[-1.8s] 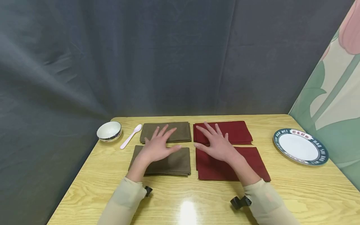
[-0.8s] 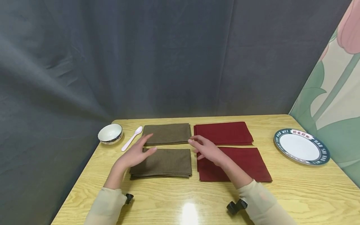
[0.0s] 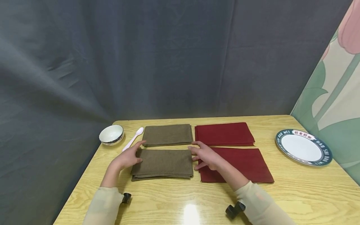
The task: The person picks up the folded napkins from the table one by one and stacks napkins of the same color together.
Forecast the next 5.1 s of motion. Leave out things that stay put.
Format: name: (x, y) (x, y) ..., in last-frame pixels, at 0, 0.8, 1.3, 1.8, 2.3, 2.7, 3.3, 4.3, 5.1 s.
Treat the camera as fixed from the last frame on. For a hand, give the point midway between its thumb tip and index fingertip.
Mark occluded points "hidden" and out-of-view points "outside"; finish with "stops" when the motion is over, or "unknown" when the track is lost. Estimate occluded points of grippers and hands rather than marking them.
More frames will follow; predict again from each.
folded olive-brown napkin: (164, 164) (163, 165) (163, 165) (164, 159) (167, 150) (168, 146) (167, 140) (167, 137) (167, 137)
left hand: (148, 151) (146, 154) (146, 153) (146, 146) (147, 138) (148, 134) (148, 130) (149, 126) (169, 131)
right hand: (194, 145) (193, 154) (192, 154) (194, 148) (196, 139) (197, 135) (196, 131) (194, 128) (212, 130)

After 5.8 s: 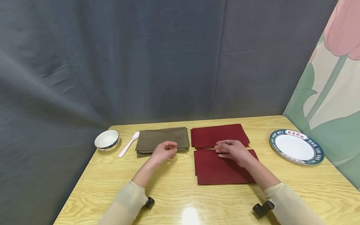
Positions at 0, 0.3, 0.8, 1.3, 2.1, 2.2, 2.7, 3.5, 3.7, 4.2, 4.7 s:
left hand: (181, 148) (186, 151) (193, 154) (197, 155) (199, 154) (199, 154) (200, 154) (206, 154) (206, 154) (203, 154) (201, 151)
right hand: (222, 144) (228, 147) (240, 151) (250, 151) (265, 156) (264, 156) (256, 159) (253, 159) (254, 158) (255, 157) (255, 154)

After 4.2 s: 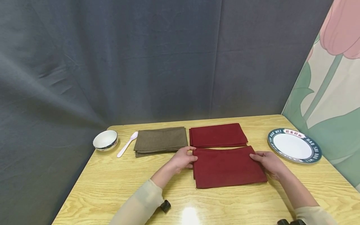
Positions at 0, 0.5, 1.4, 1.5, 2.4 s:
folded dark red napkin: (228, 166) (227, 163) (223, 153) (222, 152) (221, 144)
left hand: (202, 153) (200, 150) (197, 141) (196, 140) (197, 134)
right hand: (253, 156) (253, 153) (247, 144) (247, 142) (244, 136)

